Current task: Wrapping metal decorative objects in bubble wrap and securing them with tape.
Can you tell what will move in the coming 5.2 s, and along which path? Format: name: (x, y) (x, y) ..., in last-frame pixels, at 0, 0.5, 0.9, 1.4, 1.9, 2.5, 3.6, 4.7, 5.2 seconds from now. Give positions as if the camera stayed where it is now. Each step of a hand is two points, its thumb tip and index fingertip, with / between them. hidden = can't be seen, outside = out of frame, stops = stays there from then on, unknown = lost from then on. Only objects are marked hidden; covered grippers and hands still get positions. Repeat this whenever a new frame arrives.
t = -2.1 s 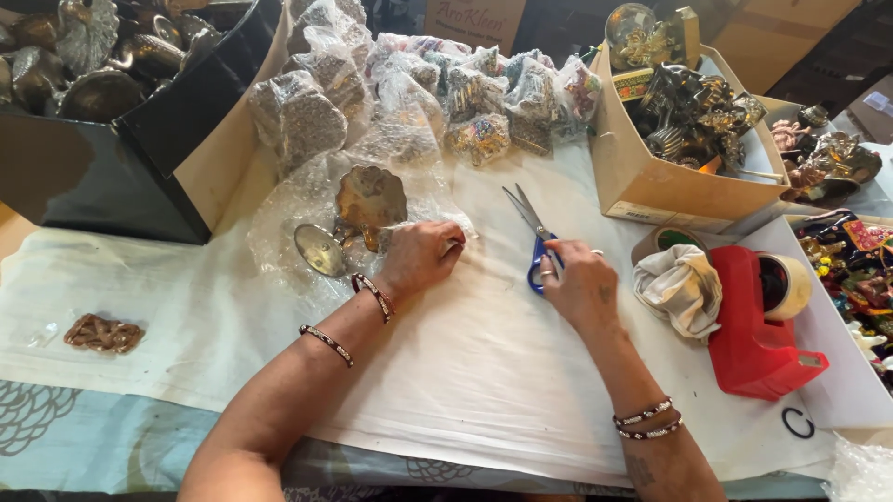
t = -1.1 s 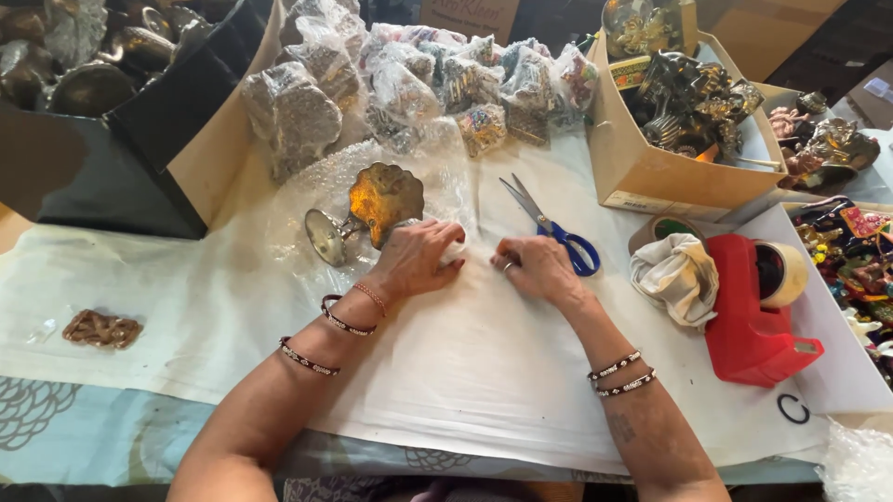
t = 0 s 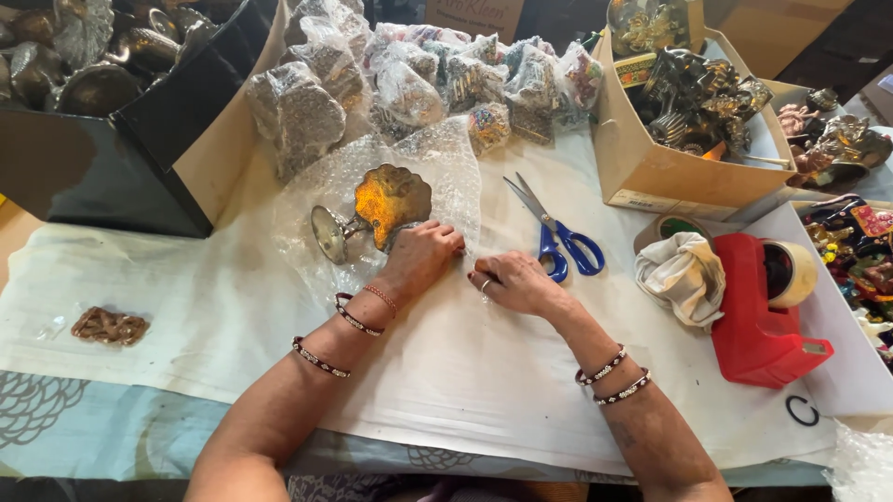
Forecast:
blue-handled scissors: (553, 227) (547, 230) (557, 247) (566, 296) (494, 337) (484, 306) (480, 299) (475, 288) (474, 288)
right hand: (474, 278)/(487, 281) (549, 228)/(558, 233) (544, 276)/(579, 242) (561, 327)/(540, 295) (519, 348)/(489, 342) (494, 310)/(488, 324) (495, 305)/(475, 309) (485, 288)/(466, 297) (480, 288)/(463, 296)

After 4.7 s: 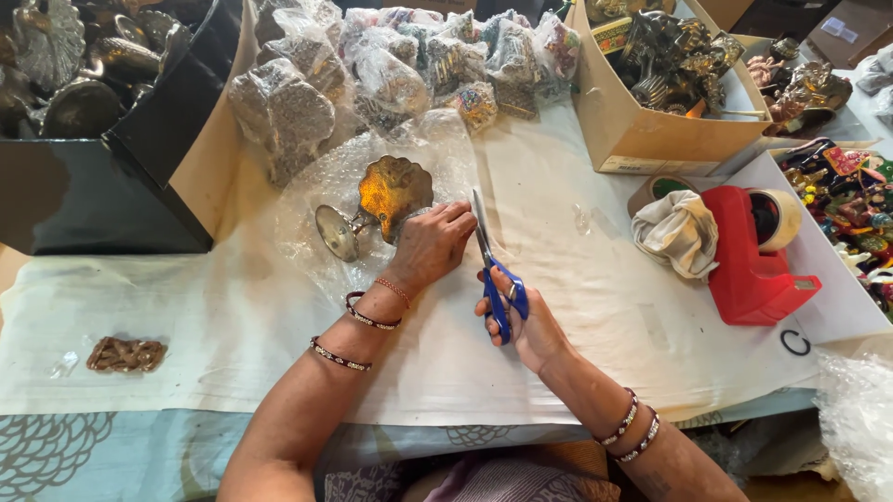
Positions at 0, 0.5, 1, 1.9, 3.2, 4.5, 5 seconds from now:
left hand: (470, 230)/(469, 224) (468, 226)/(468, 221) (460, 225)/(467, 214) (457, 223)/(460, 201) (461, 218)/(461, 214) stops
right hand: (501, 268)/(479, 280) (496, 268)/(476, 279) (492, 258)/(474, 268) (508, 263)/(485, 270) (500, 265)/(475, 275) (486, 257)/(466, 271) (483, 261)/(467, 276)

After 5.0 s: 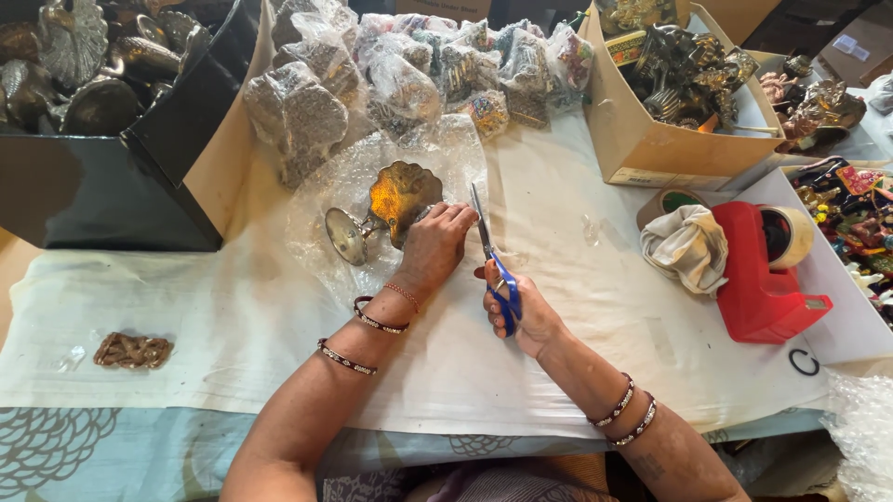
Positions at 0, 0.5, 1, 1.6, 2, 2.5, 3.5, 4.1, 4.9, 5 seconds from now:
blue-handled scissors: (493, 261) (492, 259) (495, 252) (498, 250) (532, 271) (593, 271) (642, 266) stops
left hand: (465, 224)/(472, 217) (467, 226)/(470, 219) (464, 224)/(470, 214) (460, 225)/(467, 217) (464, 228)/(470, 219) (462, 227)/(467, 221) (460, 232)/(462, 229) (473, 235)/(468, 231) (463, 241)/(463, 238) (465, 239)/(463, 238)
right hand: (491, 262)/(475, 277) (498, 256)/(471, 272) (498, 257)/(476, 269) (494, 254)/(471, 265) (521, 302)/(537, 262) (622, 294)/(618, 254) (543, 205)/(545, 209) (489, 231)/(494, 230) (491, 277)/(505, 285) (495, 277)/(501, 284)

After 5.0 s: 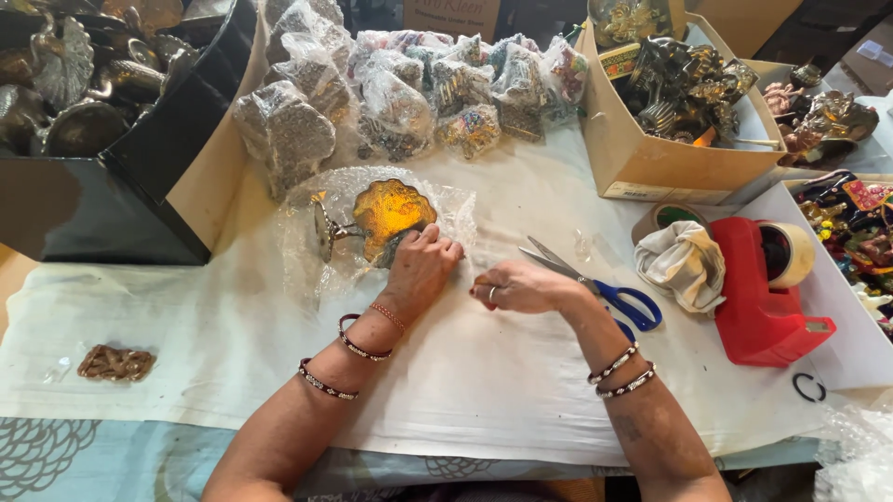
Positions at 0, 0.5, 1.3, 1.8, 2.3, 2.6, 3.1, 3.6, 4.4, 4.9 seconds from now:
blue-handled scissors: (596, 289) (596, 289) (596, 289) (596, 289) (596, 289) (589, 299) (591, 350) (550, 378) (478, 293) (482, 295)
right hand: (480, 296)/(487, 302) (474, 256)/(485, 262) (469, 280)/(479, 281) (537, 245)/(531, 246) (611, 219)/(619, 220) (599, 305)/(607, 287) (615, 394)/(618, 338) (566, 410)/(577, 347) (507, 291)/(495, 297) (506, 296)/(494, 298)

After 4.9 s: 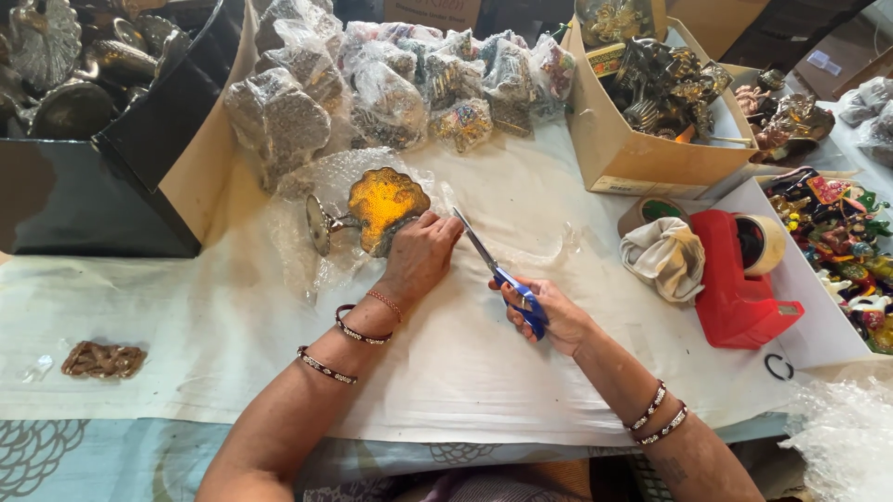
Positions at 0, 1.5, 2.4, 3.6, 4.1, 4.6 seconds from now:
right hand: (505, 286)/(492, 288) (493, 274)/(476, 286) (490, 293)/(476, 299) stops

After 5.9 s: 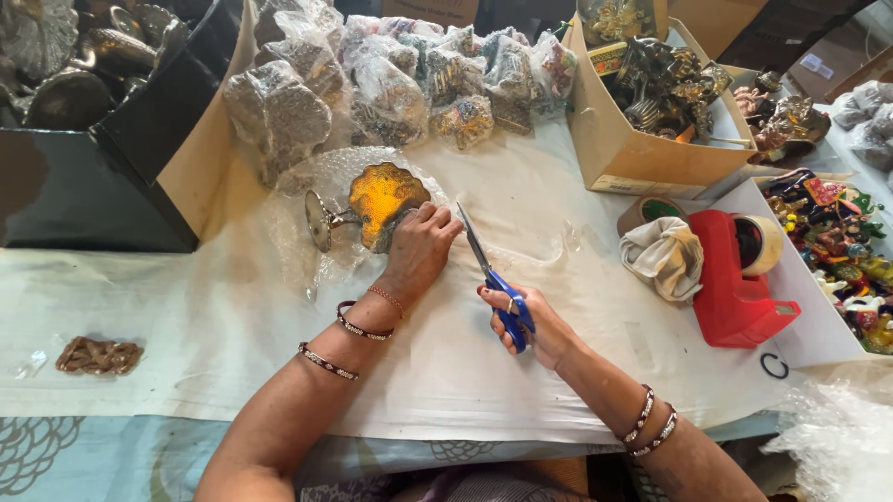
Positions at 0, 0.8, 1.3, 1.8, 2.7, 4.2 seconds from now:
blue-handled scissors: (495, 282) (494, 277) (497, 283) (514, 294) (516, 242) (517, 249)
left hand: (454, 232)/(456, 230) (452, 232)/(460, 229) (457, 233)/(455, 220) (457, 197)/(468, 173) (475, 201)/(448, 175) (485, 204)/(471, 212)
right hand: (487, 289)/(482, 296) (490, 287)/(478, 291) (493, 293)/(484, 297) (504, 327)/(515, 300) (522, 272)/(505, 244) (526, 284)/(503, 253)

